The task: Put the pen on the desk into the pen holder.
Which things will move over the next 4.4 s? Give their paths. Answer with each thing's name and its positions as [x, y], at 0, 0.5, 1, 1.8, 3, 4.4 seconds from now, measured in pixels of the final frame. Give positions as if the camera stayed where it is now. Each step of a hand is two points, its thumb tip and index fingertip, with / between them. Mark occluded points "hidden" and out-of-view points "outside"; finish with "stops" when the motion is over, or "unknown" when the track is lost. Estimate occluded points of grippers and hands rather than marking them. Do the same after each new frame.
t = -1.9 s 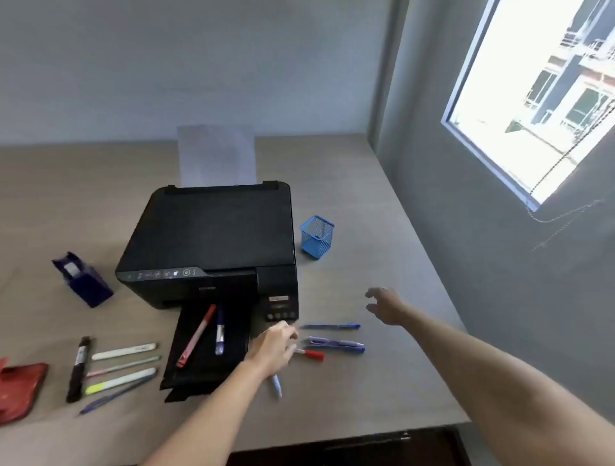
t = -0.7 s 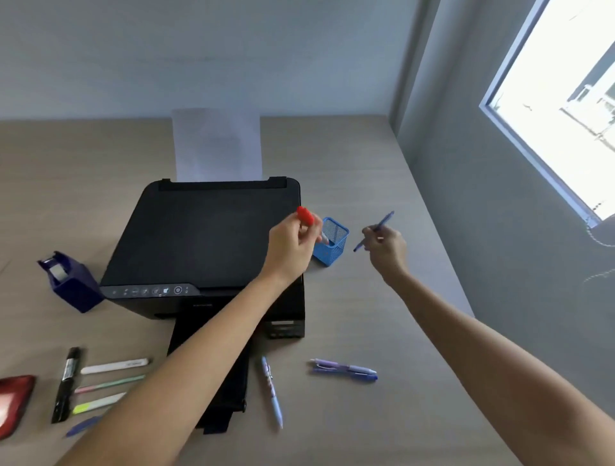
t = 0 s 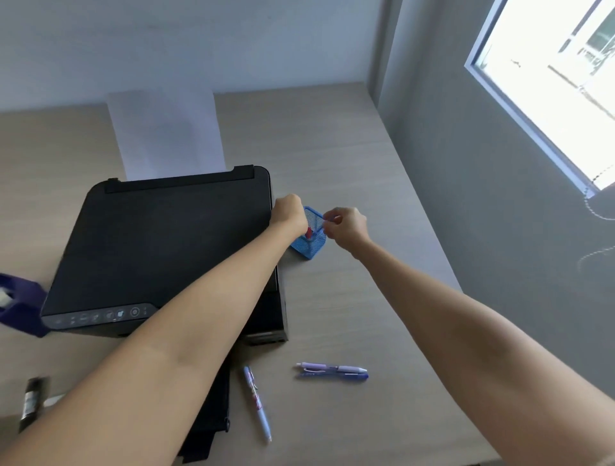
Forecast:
light blue patterned pen: [257, 403] [267, 421] [262, 367] [295, 213] [277, 249] hidden
lavender pen: [332, 368] [332, 368] [323, 342] [358, 221] [301, 250] hidden
blue ballpoint pen: [333, 376] [333, 376] [333, 376] [355, 199] hidden hidden
red marker: [162, 379] [162, 379] [162, 379] [162, 379] [162, 379] [288, 211]
blue and white marker: [192, 370] [192, 370] [192, 370] [192, 370] [192, 370] [334, 216]
left hand: [300, 229]/[295, 218] [267, 400]/[261, 410] [256, 413]/[254, 401] [300, 209]/[296, 216] [151, 366]/[153, 361] [275, 195]/[270, 199]
right hand: [329, 225]/[325, 221] [327, 354]/[330, 355] [336, 342]/[326, 338] [347, 212]/[345, 213] [229, 329]/[225, 328] [355, 210]/[354, 213]

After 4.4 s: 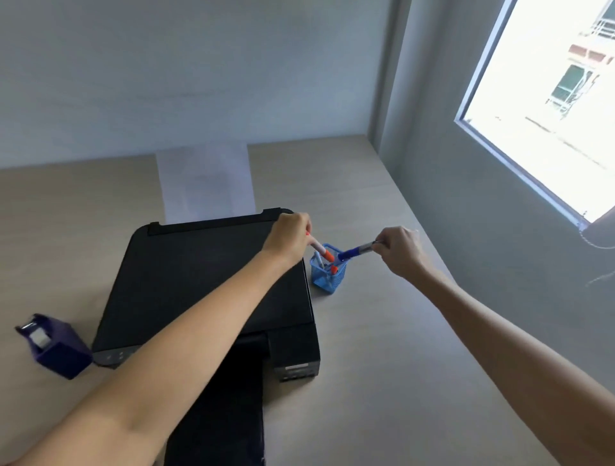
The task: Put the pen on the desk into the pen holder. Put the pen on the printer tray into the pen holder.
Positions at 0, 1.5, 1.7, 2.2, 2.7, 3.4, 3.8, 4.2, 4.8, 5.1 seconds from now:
black marker: [56, 464] [56, 464] [56, 464] [56, 464] [54, 453] outside [120, 459] [49, 424] [307, 234] [324, 243]
white pen: [113, 438] [113, 438] [113, 438] [103, 432] [111, 422] [109, 408] [64, 371] [265, 272] [344, 258] [362, 259]
thin green and pink pen: [111, 459] [111, 459] [111, 459] [111, 459] [111, 459] [104, 407] [62, 384] [259, 269] [346, 252] [356, 255]
white highlighter with yellow cap: outside outside outside outside outside outside [129, 459] [65, 405] [298, 213] [323, 232]
dark blue capped pen: outside outside outside outside [51, 438] [87, 464] [125, 450] [58, 387] [285, 202] [313, 222]
left hand: [310, 233]/[305, 237] outside outside outside [66, 456]/outside outside outside/[106, 461] [79, 418]/[86, 433] [314, 205]/[312, 222] [331, 225]/[339, 235]
right hand: [378, 244]/[377, 248] [91, 375]/[85, 376] [100, 414]/[99, 414] [129, 425]/[121, 417] [112, 441]/[116, 432] [118, 421]/[125, 413] [63, 383]/[81, 389] [258, 264]/[258, 278] [348, 258]/[344, 262] [357, 262]/[360, 268]

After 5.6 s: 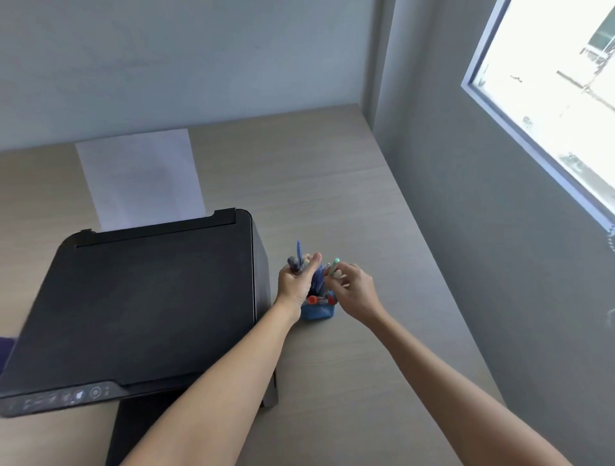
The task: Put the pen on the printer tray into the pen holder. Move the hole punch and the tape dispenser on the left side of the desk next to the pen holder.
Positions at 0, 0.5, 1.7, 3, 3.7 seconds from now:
red hole punch: outside outside outside outside [308, 329]
dark blue tape dispenser: [6, 354] [6, 354] [6, 354] outside [366, 229]
left hand: [321, 256]/[318, 265] [281, 268]/[308, 278] outside/[52, 275] outside [301, 364]/[302, 321]
right hand: [328, 278]/[328, 281] [337, 296]/[320, 295] [137, 241]/[146, 228] outside [365, 252]/[378, 249]

